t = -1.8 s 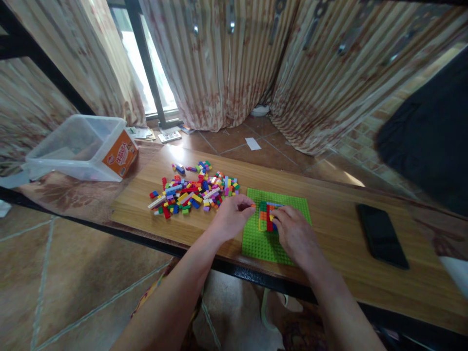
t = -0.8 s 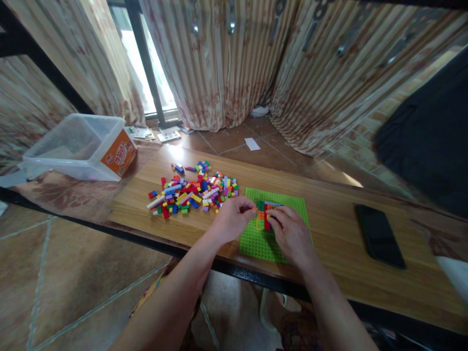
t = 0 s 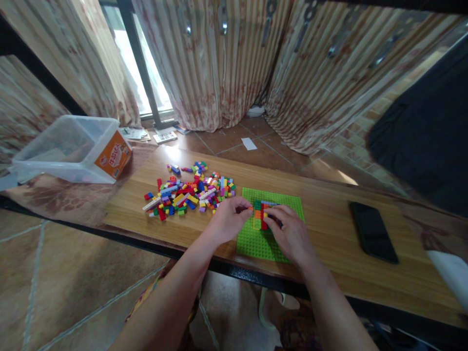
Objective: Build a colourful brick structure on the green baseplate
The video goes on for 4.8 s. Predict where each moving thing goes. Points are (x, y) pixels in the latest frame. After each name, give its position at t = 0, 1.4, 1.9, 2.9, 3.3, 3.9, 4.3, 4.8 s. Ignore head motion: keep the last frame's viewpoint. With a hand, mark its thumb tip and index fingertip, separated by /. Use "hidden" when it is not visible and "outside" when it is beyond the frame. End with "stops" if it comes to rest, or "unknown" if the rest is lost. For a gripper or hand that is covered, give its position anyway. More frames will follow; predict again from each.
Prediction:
small orange-yellow brick: (251, 209) (251, 209) (258, 213) (265, 220) (247, 218) hidden hidden hidden
left hand: (253, 212)/(254, 213) (252, 212)/(253, 213) (257, 215)/(260, 217) (267, 225)/(269, 226) (242, 221)/(246, 226) (212, 213)/(222, 209) (197, 210)/(199, 212) (203, 207)/(204, 207)
right hand: (267, 217)/(261, 213) (275, 221)/(261, 220) (276, 224)/(261, 219) (270, 222)/(260, 215) (251, 224)/(245, 222) (230, 220)/(230, 221) (243, 211)/(240, 212) (287, 200)/(281, 200)

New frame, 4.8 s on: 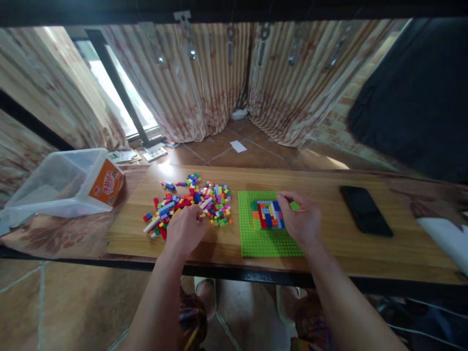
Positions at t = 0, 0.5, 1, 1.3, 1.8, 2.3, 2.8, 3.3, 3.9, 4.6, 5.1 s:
left hand: (203, 218)/(204, 218) (261, 225)/(269, 226) (277, 223)/(280, 227) (277, 224)/(278, 228) (277, 224)/(275, 225) (273, 222)/(273, 223) (271, 222)/(273, 224) (253, 221)/(264, 211) (215, 208)/(219, 206) (227, 201)/(229, 197) (229, 198)/(230, 198)
right hand: (280, 197)/(275, 197) (298, 197)/(291, 196) (301, 201)/(293, 202) (303, 201)/(295, 202) (299, 203)/(292, 205) (278, 220)/(279, 206) (276, 219)/(277, 207) (275, 217)/(277, 207) (272, 219)/(276, 210) (278, 222)/(281, 215) (284, 213)/(284, 210)

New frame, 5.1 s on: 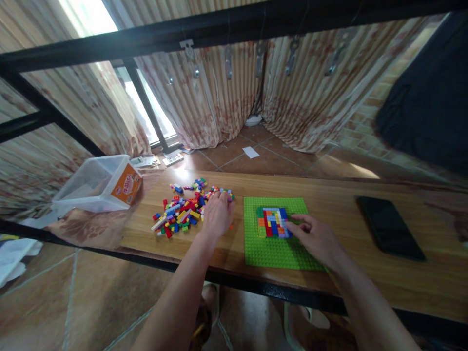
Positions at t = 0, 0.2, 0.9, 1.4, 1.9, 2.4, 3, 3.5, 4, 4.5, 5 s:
small orange-yellow brick: hidden hidden (266, 212) (241, 231) (242, 225) stops
small lilac brick: hidden hidden (264, 213) (242, 207) (244, 208) (266, 225) (252, 232) (231, 231) stops
left hand: (231, 203)/(233, 204) (247, 205)/(247, 203) (267, 217)/(263, 215) (243, 205)/(239, 201) (248, 210)/(244, 209) (270, 221)/(266, 230) (224, 208)/(225, 209) (219, 221)/(225, 219) (229, 219)/(231, 217) (219, 221)/(222, 223) (216, 215)/(221, 219)
right hand: (287, 222)/(289, 219) (291, 212)/(288, 210) (268, 220)/(263, 223) (243, 232)/(240, 236) (254, 219)/(249, 219) (267, 226)/(261, 226) (256, 233)/(254, 233) (233, 232)/(232, 231) (239, 225)/(235, 222) (247, 216)/(244, 216) (231, 199)/(233, 199)

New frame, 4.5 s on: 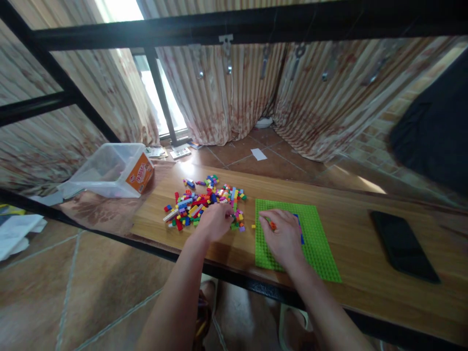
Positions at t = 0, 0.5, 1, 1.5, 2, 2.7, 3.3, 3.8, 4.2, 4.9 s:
black smartphone: (402, 245) (402, 245) (402, 245) (402, 245) (402, 245) (402, 245) (402, 245) (402, 245) (402, 245) (403, 233)
small green brick: hidden hidden (245, 216) (256, 217) (294, 227) (291, 239) (288, 240) (289, 238) (288, 238) hidden
left hand: (231, 220)/(234, 222) (229, 213)/(233, 218) (246, 216)/(245, 224) (252, 212)/(250, 219) (222, 208)/(225, 207) (227, 203)/(227, 204) (231, 203)/(232, 206) (234, 205)/(236, 207) (241, 209)/(243, 209) (267, 224)/(271, 216)
right hand: (261, 218)/(257, 217) (243, 199)/(245, 199) (243, 220)/(242, 217) (258, 219)/(257, 215) (294, 231)/(292, 229) (295, 241)/(290, 240) (292, 242)/(288, 238) (292, 237)/(292, 236) (289, 236)/(290, 237) (383, 227)/(427, 234)

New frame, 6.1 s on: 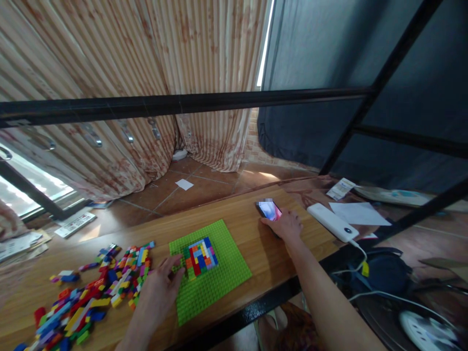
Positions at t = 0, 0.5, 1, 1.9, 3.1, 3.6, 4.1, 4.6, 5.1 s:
left hand: (182, 266)/(183, 258) (181, 265)/(180, 257) (181, 265)/(181, 258) (156, 276)/(164, 264) (184, 272)/(183, 264) (183, 271)/(183, 262) (183, 270)/(183, 262) (185, 268)/(186, 257) (198, 266)/(190, 248)
right hand: (263, 219)/(283, 211) (282, 223)/(285, 213) (289, 204)/(299, 204) (193, 268)/(196, 250) (196, 266)/(197, 250) (196, 266)/(198, 250) (198, 264)/(199, 249) (217, 245)/(215, 242) (216, 249)/(215, 246)

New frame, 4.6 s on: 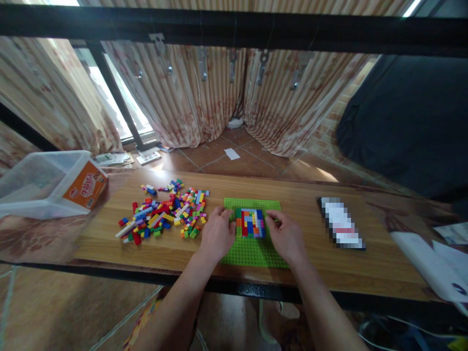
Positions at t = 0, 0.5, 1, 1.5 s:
green baseplate with brick structure: (254, 231) (254, 230) (260, 231) (269, 237)
left hand: (232, 223)/(234, 214) (243, 226)/(238, 208) (250, 231)/(243, 213) (246, 235)/(248, 245)
right hand: (268, 217)/(264, 214) (263, 220)/(260, 217) (264, 216)/(264, 210) (258, 244)/(253, 214)

